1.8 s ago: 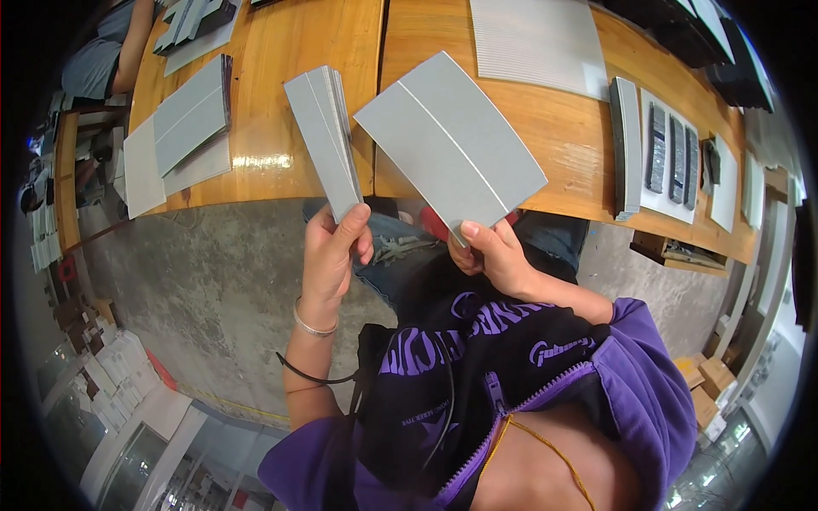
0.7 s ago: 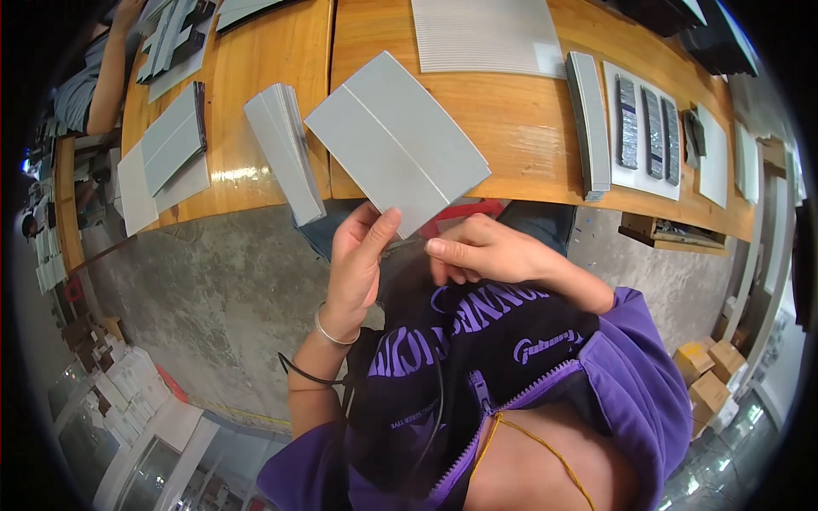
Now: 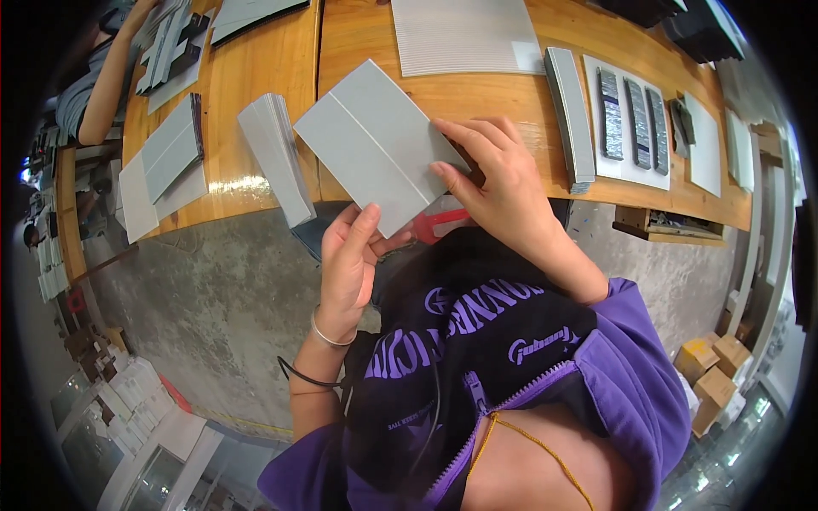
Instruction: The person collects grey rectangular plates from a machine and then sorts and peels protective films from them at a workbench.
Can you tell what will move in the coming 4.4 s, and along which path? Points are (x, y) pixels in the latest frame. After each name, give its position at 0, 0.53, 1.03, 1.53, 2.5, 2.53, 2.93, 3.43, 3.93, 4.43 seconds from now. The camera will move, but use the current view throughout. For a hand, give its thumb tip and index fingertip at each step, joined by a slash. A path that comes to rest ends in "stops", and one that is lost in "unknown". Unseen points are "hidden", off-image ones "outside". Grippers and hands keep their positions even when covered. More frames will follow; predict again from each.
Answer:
stack of wide grey plates with blue edges: (381, 144) (385, 146) (388, 143) (403, 141) (462, 110) (461, 110) (438, 110) (430, 112) (432, 114) (424, 103)
left hand: (374, 208)/(389, 198) (374, 199)/(387, 184) (390, 197)/(385, 177) (408, 213)/(394, 177) (426, 164)/(395, 119) (430, 160)/(392, 108) (448, 132)/(397, 79) (418, 150)/(373, 96) (425, 153)/(400, 112) (420, 144)/(396, 123)
right hand: (445, 166)/(449, 121) (451, 166)/(453, 127) (460, 151)/(459, 117) (458, 146)/(453, 101) (491, 140)/(500, 100) (491, 140)/(501, 100) (471, 157)/(515, 66) (461, 141)/(503, 74) (463, 140)/(498, 78) (462, 135)/(473, 101)

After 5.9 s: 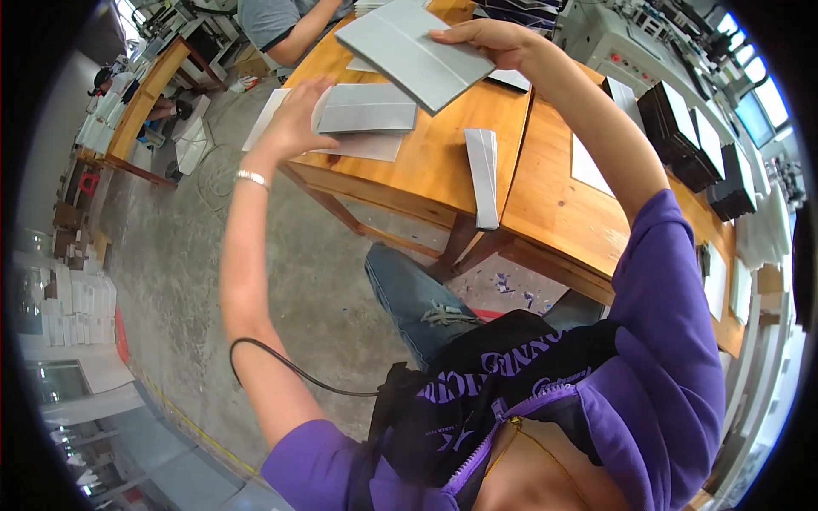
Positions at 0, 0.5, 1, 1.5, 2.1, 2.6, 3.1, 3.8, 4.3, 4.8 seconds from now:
stack of wide grey plates with blue edges: (414, 54) (520, 80) (535, 108) (537, 115) (544, 132) (551, 143) (553, 147) (550, 147) (509, 107) (371, 84)
loose pile of wide grey plates: (367, 109) (377, 111) (373, 109) (374, 109) (386, 107) (394, 111) stops
left hand: (331, 140)/(336, 82) (333, 137)/(381, 79) (329, 131)/(384, 80) (326, 131)/(383, 81) (352, 138)/(402, 79) (381, 132)/(437, 87) (378, 134)/(434, 90) (377, 131)/(426, 104) (401, 104)/(409, 79) (307, 129)/(303, 114)
right hand: (433, 38)/(428, 49) (542, 65)/(534, 74) (559, 94)/(555, 98) (555, 95)/(556, 100) (566, 108)/(565, 112) (574, 117)/(571, 121) (575, 123)/(571, 127) (571, 124)/(567, 128) (524, 83)/(518, 91) (381, 66)/(380, 70)

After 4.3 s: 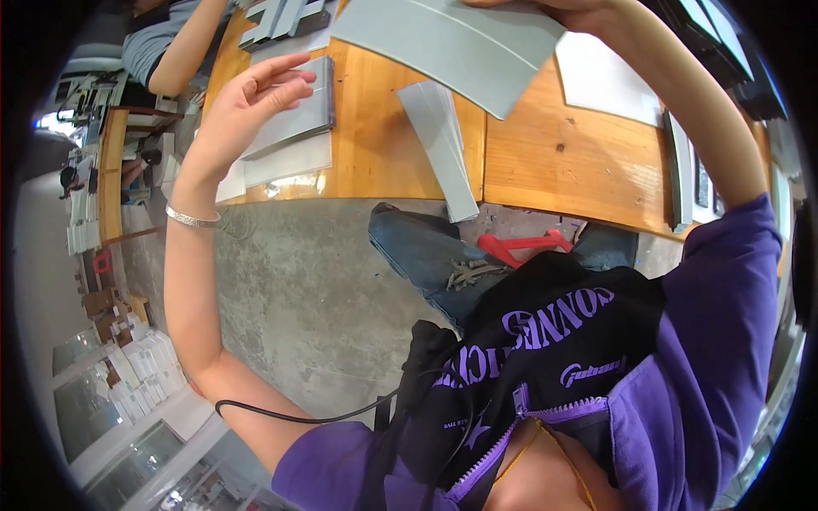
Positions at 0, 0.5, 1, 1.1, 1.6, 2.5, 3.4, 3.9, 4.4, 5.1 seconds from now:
stack of wide grey plates with blue edges: (450, 38) (256, 92) (274, 90) (271, 94) (257, 113) (263, 108) (276, 107) (273, 102) (271, 104) (278, 108)
left hand: (301, 103)/(304, 60) (235, 162)/(224, 149) (252, 136)/(244, 134) (252, 134)/(245, 134) (249, 135)/(250, 133) (233, 110)/(240, 108) (238, 107)/(241, 105) (246, 100)/(226, 104) (248, 99)/(238, 102) (210, 99)/(213, 98)
right hand: outside/(455, 10) (272, 57)/(279, 57) (284, 57)/(298, 57) (282, 60)/(299, 60) (267, 85)/(280, 79) (261, 99)/(286, 75) (273, 31)/(282, 20) (271, 77)/(276, 55) (267, 77)/(280, 51) (256, 46)/(281, 39)

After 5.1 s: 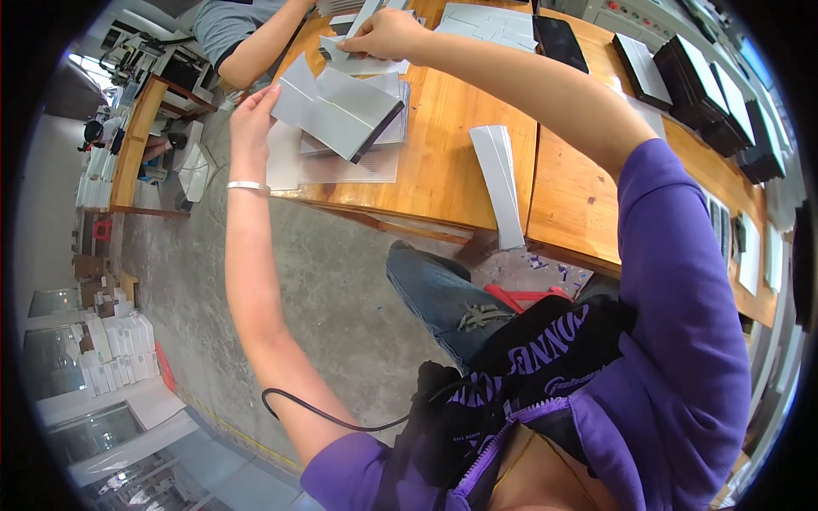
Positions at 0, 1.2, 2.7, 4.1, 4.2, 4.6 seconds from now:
broken grey plate: (297, 93) (656, 264) (727, 326) (739, 322) stops
grey triangular shard: (335, 50) (703, 248) hidden hidden hidden hidden
left hand: (278, 89)/(279, 89) (670, 253)/(661, 234) (728, 334)/(721, 324) (745, 326)/(736, 319) stops
right hand: (340, 51)/(362, 53) (713, 264)/(702, 265) (736, 338)/(728, 333) (735, 342)/(740, 337) (736, 342)/(739, 337) (744, 342)/(743, 338)

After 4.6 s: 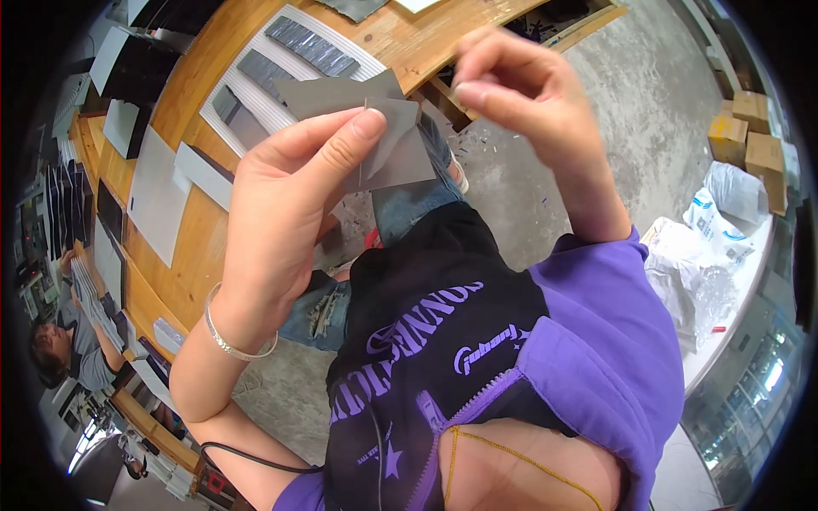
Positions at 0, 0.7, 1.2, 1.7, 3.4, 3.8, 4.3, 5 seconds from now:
broken grey plate: (371, 128) (370, 119) (384, 123) (385, 120) (381, 167) (349, 154) (343, 152) (328, 152)
left hand: (372, 126)/(375, 118) (369, 118)/(392, 107) (399, 129)/(397, 120) (401, 126)/(399, 116) (398, 160)/(387, 163) (376, 176)/(364, 170) (371, 176)/(362, 159) (360, 181)/(349, 163)
right hand: (456, 95)/(457, 86) (413, 140)/(434, 101) (432, 131)/(443, 112) (429, 125)/(436, 110) (482, 79)/(482, 61) (419, 159)/(415, 141) (406, 165)/(406, 145) (398, 170)/(395, 147)

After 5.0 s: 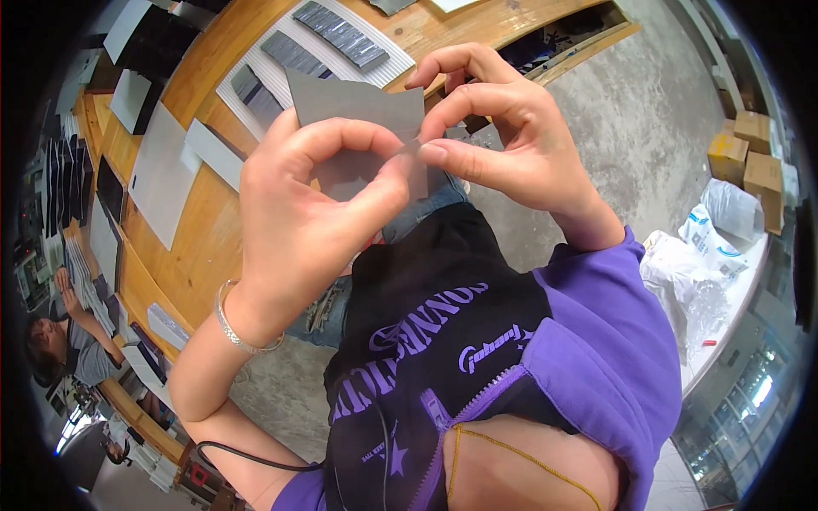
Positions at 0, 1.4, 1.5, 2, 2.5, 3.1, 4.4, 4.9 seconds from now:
broken grey plate: (362, 138) (195, 332) (199, 324) (193, 318) stops
small blue strip: hidden (138, 177) (138, 177) (138, 177) hidden hidden (157, 171) (163, 178)
left hand: (391, 170)/(382, 151) (198, 334)/(151, 302) (201, 329)/(155, 302) (193, 321)/(159, 287) (199, 325)/(168, 289) (201, 321)/(171, 285) (197, 321)/(172, 286) (195, 320)/(169, 287)
right hand: (431, 162)/(430, 140) (132, 181)/(133, 169) (135, 180)/(135, 168) (136, 168)/(133, 159) (142, 161)/(141, 153) (126, 178)/(127, 167) (154, 178)/(156, 168) (160, 176)/(160, 168)

